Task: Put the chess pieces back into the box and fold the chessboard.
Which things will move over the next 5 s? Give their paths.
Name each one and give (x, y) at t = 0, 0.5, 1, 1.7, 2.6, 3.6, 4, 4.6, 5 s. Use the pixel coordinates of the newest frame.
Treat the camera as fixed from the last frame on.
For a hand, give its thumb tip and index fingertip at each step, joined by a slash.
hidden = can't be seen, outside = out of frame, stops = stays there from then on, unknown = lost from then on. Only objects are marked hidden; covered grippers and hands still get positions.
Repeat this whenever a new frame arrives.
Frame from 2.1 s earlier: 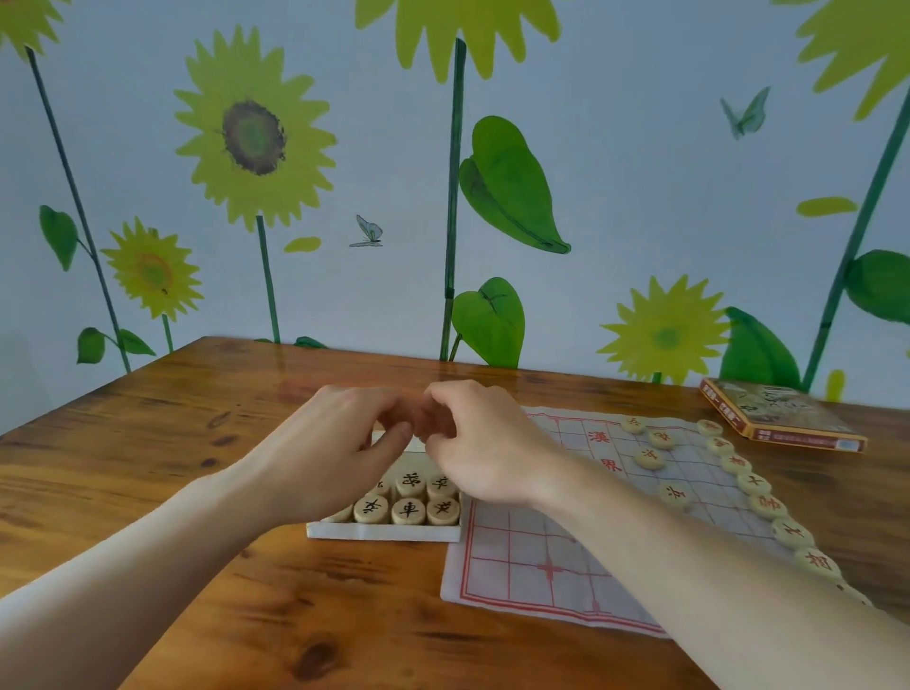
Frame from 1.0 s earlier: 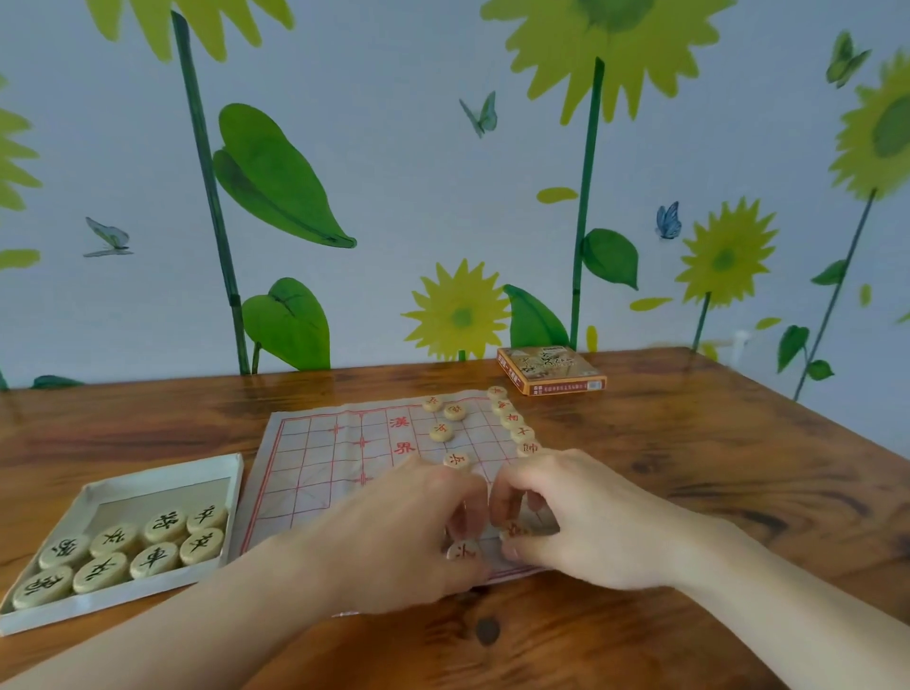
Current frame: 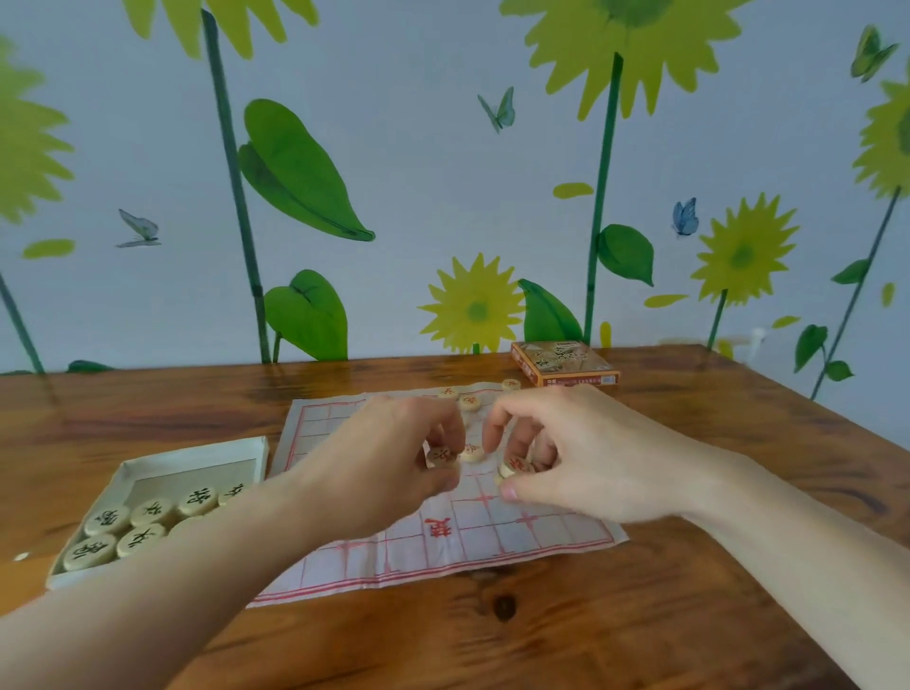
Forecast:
round red soldier piece: (439, 457) (216, 445) (208, 461) (197, 482) stops
round red cannon piece: (516, 468) (272, 437) (253, 453) (229, 474) stops
round red soldier piece: (471, 452) hidden hidden hidden hidden (540, 440) (497, 413) (262, 407) (121, 446)
round red horse piece: (562, 487) (562, 487) (562, 487) (562, 487) (562, 487) (566, 467) (541, 418) (323, 411) (186, 432)
round red elephant piece: (551, 468) (551, 468) (551, 468) (551, 468) (551, 468) (541, 440) (537, 428) hidden hidden
round red advisor piece: (540, 448) (540, 448) (540, 448) (540, 448) (540, 448) (510, 431) (497, 424) hidden hidden
left hand: (463, 467)/(460, 449) (246, 455)/(250, 423) (207, 473)/(197, 447) (187, 436)/(205, 442) (483, 436)/(492, 421) (539, 461)/(564, 452) (513, 424)/(526, 410) (283, 411)/(288, 404) (138, 456)/(143, 425)
right hand: (492, 491)/(488, 456) (255, 458)/(236, 449) (205, 477)/(209, 462) (257, 437)/(211, 456) (541, 427)/(526, 443) (547, 469)/(561, 463) (514, 429)/(520, 412) (292, 422)/(298, 418) (164, 447)/(157, 435)

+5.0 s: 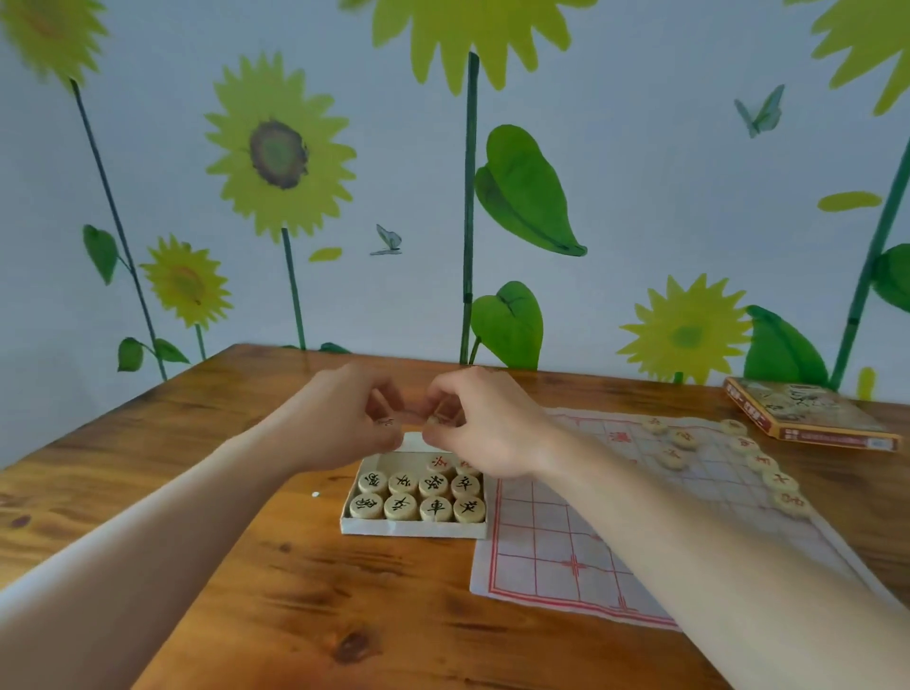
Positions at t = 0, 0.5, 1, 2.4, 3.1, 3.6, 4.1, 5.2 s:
round red soldier piece: (387, 421) (381, 443) (376, 464) (376, 464) (376, 464) (376, 464) hidden hidden
round red horse piece: (438, 420) (422, 442) (407, 463) stops
round red general piece: (791, 504) (791, 504) (791, 504) (796, 472) (790, 468) (755, 435) (496, 416) (460, 447)
round red advisor piece: (779, 482) (779, 482) (779, 482) hidden (815, 473) (779, 441) (504, 424) hidden
round red soldier piece: (673, 458) (673, 458) (673, 458) (678, 441) (679, 432) (671, 402) (452, 396) hidden
round red cannon piece: (684, 440) (684, 440) (684, 440) hidden hidden (677, 413) (457, 408) hidden
left hand: (400, 433)/(404, 407) (392, 454)/(393, 427) (371, 418)/(397, 426) (693, 441)/(675, 435) (701, 433)/(700, 427) (692, 403)/(686, 395) (472, 400)/(482, 396) (401, 414)/(431, 432)
right hand: (423, 430)/(418, 418) (382, 457)/(393, 434) (430, 438)/(398, 446) (755, 474)/(762, 459) (754, 467)/(763, 460) (718, 438)/(735, 434) (480, 422)/(467, 403) (480, 429)/(454, 434)

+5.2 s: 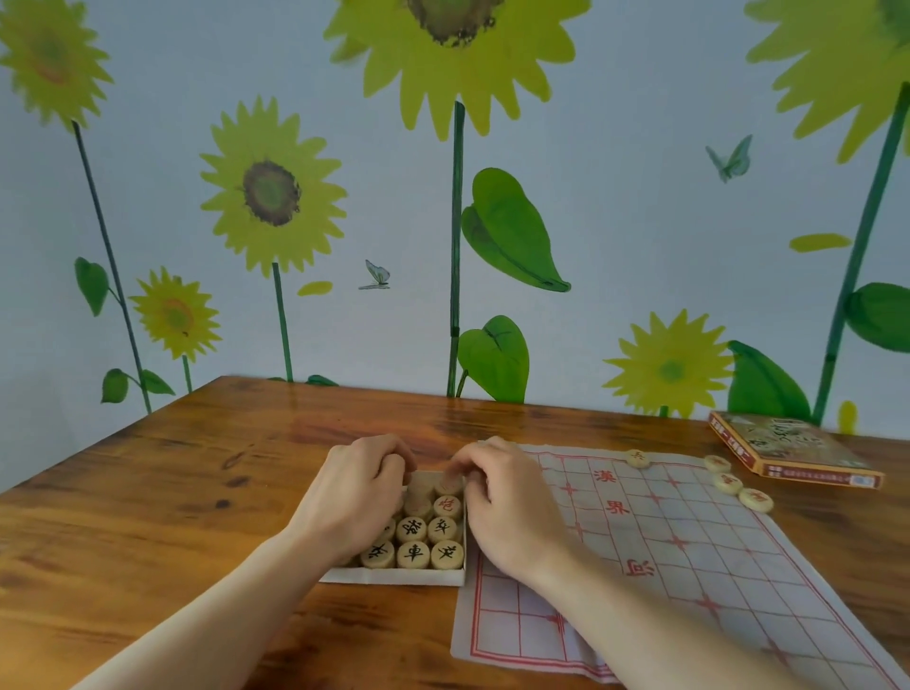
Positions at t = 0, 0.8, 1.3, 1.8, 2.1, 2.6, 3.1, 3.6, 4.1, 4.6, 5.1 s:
paper chessboard with red grid: (640, 555) (640, 555) (640, 555) (640, 555) (640, 555) (640, 555) (640, 555) (640, 555) (640, 555) (640, 555) (657, 567)
round red soldier piece: (638, 458) (657, 450) (667, 445) (696, 451) (712, 455) (679, 410) (533, 423) (395, 443) (387, 458) (380, 472) (374, 486)
round red elephant piece: (755, 499) (771, 494) (780, 492) (765, 485) (757, 482) (744, 476) (676, 452) (449, 445) (432, 459) (416, 473) (400, 487)
round red horse piece: (727, 482) (727, 482) (727, 482) (727, 482) (727, 482) (726, 482) (669, 462) (445, 458) hidden hidden hidden
round red chariot piece: (717, 464) (717, 464) (717, 464) (716, 463) (716, 463) (684, 419) (536, 432) (398, 453) hidden hidden hidden
left hand: (388, 453)/(418, 471) (616, 440)/(637, 433) (668, 442)/(676, 442) (730, 464)/(738, 456) (705, 456)/(727, 454) (696, 418)/(691, 409) (547, 433)/(546, 419) (411, 445)/(401, 435) (383, 461)/(377, 453) (406, 475)/(431, 484) (646, 611)/(589, 592)
right hand: (468, 469)/(443, 473) (654, 449)/(643, 419) (749, 478)/(756, 476) (749, 460)/(759, 461) (739, 457)/(747, 459) (718, 473)/(733, 475) (648, 465)/(654, 453) (435, 448)/(423, 443) (380, 469)/(376, 450) (470, 431)/(453, 417) (609, 467)/(621, 480)

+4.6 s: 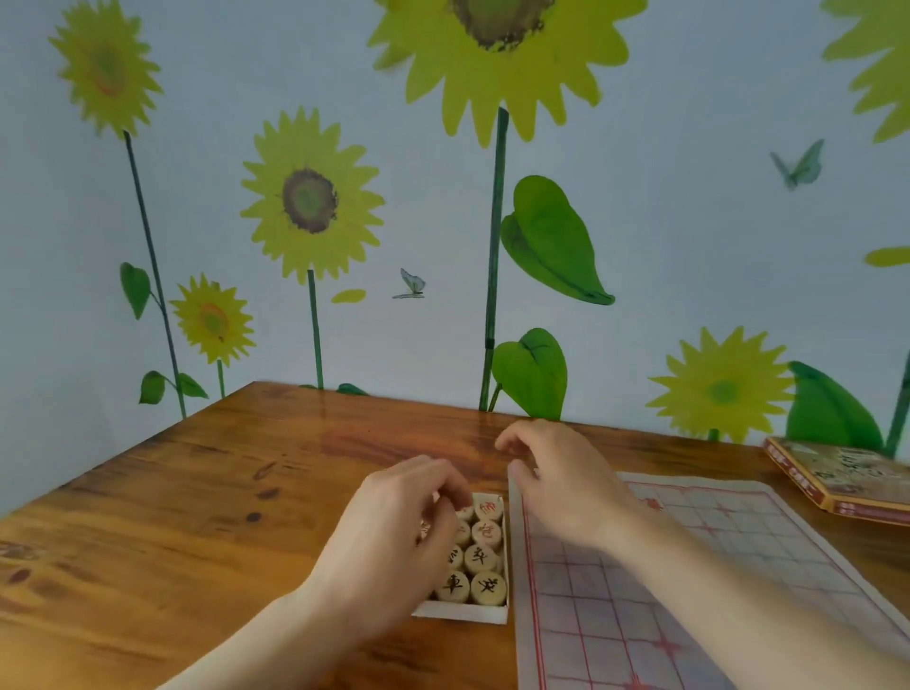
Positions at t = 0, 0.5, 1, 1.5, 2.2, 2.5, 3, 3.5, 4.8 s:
paper chessboard with red grid: (682, 590) (717, 612) (750, 620) (771, 634) (743, 602) (730, 603) (719, 612) (732, 602) outside
round red elephant piece: (454, 494) (437, 508) stops
left hand: (445, 498)/(473, 510) (722, 674)/(647, 641) (676, 644)/(672, 589) (636, 537)/(623, 453) (603, 471)/(609, 462) (620, 513)/(615, 470) (582, 488)/(583, 486) (612, 543)/(634, 508) (703, 640)/(729, 566)
right hand: (509, 451)/(490, 434) (659, 496)/(672, 511) (848, 596)/(838, 514) (886, 564)/(858, 493) outside/(904, 505) (908, 564)/(900, 499) outside/(904, 507) (903, 560)/(869, 512) (750, 689)/(733, 616)

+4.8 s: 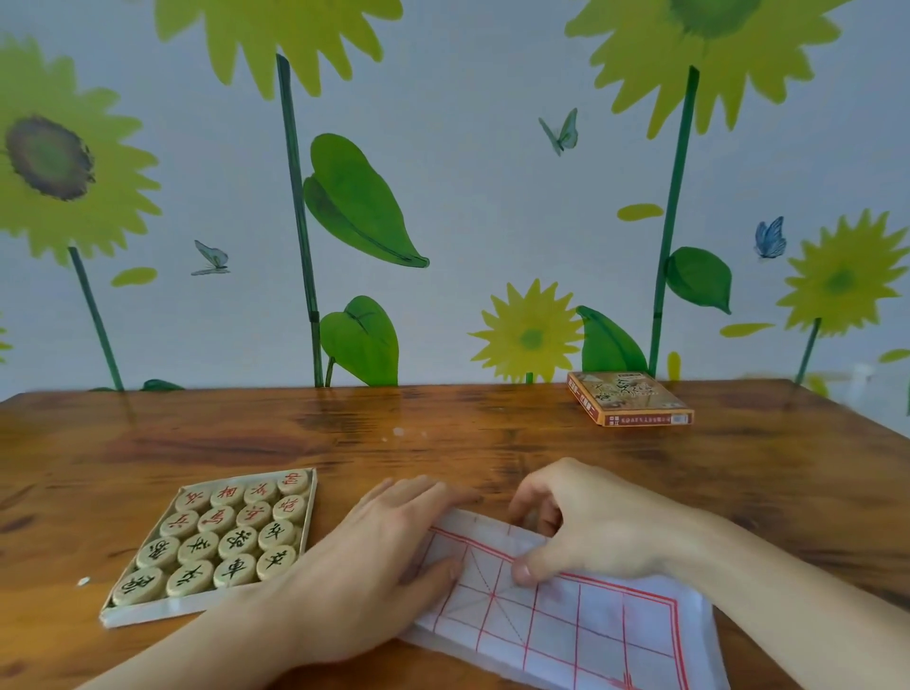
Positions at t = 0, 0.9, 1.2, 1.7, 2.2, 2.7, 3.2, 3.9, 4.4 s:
white box tray: (218, 541) (218, 541) (218, 541) (218, 541) (218, 541) (218, 541) (172, 567) (460, 525) (500, 541)
paper chessboard with red grid: (562, 605) (472, 511) (477, 515) (473, 457) (460, 459) (297, 483) (226, 530) (465, 503) (504, 503)
left hand: (466, 554)/(490, 485) (429, 472)/(412, 411) (437, 474)/(429, 438) (422, 427)/(424, 424) (427, 442)/(396, 384) (253, 454)/(254, 436) (182, 500)/(185, 488) (429, 472)/(428, 452) (475, 492)/(476, 446)
right hand: (507, 582)/(507, 527) (496, 472)/(515, 401) (508, 454)/(496, 425) (505, 433)/(510, 419) (494, 447)/(488, 424) (335, 458)/(354, 408) (267, 502)/(269, 475) (501, 483)/(497, 481) (538, 511)/(543, 481)

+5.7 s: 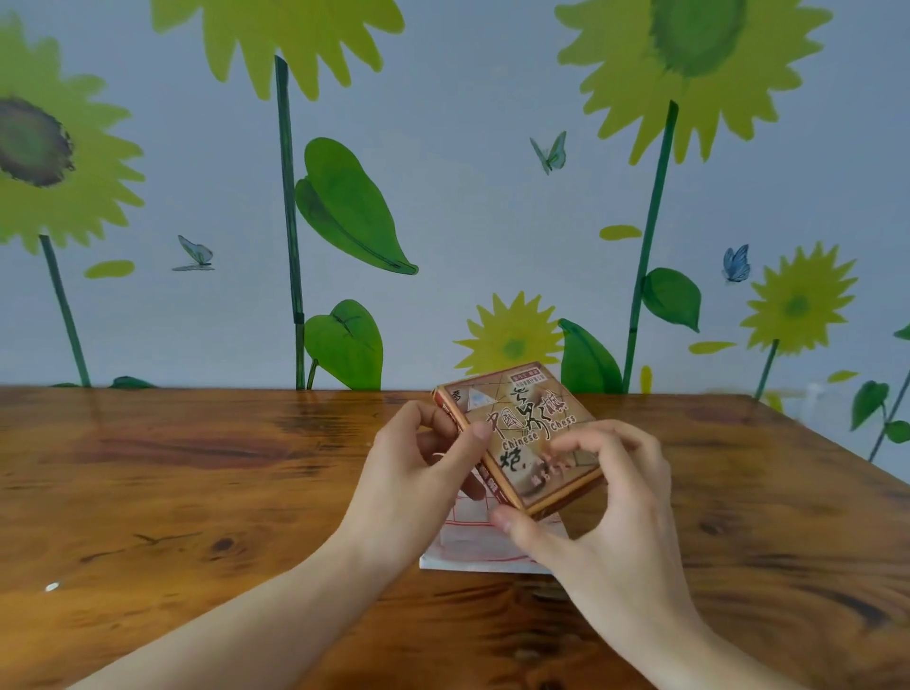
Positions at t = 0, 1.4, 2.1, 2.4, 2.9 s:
orange printed box lid: (523, 434) (492, 505) (490, 514) (492, 513) (482, 485)
left hand: (482, 425)/(453, 444) (444, 466)/(432, 463) (445, 478)/(442, 445) (461, 539)/(455, 445) (461, 522)/(442, 444)
right hand: (502, 530)/(549, 453) (502, 573)/(503, 508) (497, 566)/(492, 514) (517, 537)/(514, 456) (495, 527)/(504, 444)

